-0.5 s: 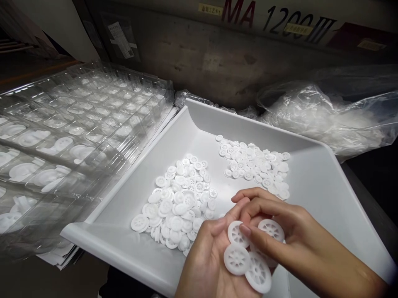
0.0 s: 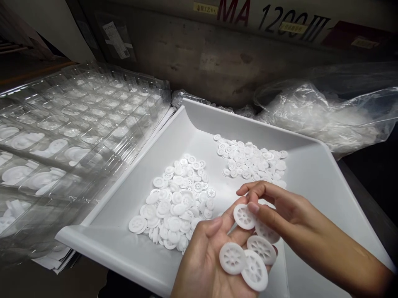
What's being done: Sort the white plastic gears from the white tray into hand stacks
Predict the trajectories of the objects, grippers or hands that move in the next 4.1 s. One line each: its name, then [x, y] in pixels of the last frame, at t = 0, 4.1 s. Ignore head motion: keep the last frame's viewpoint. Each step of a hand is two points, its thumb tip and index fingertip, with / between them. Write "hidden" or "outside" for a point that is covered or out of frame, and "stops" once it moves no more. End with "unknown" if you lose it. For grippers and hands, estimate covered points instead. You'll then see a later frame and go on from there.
handful of white plastic gears: [251, 247] [239, 232]
left hand: [223, 210]/[248, 197] [221, 220]/[222, 188]
right hand: [250, 198]/[252, 213] [263, 261]/[246, 225]

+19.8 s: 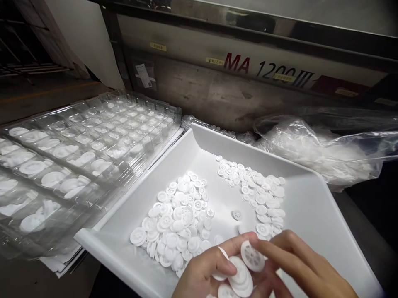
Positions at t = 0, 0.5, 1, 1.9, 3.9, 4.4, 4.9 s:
handful of white plastic gears: hidden hidden [224, 266] [224, 271] [241, 266] hidden hidden

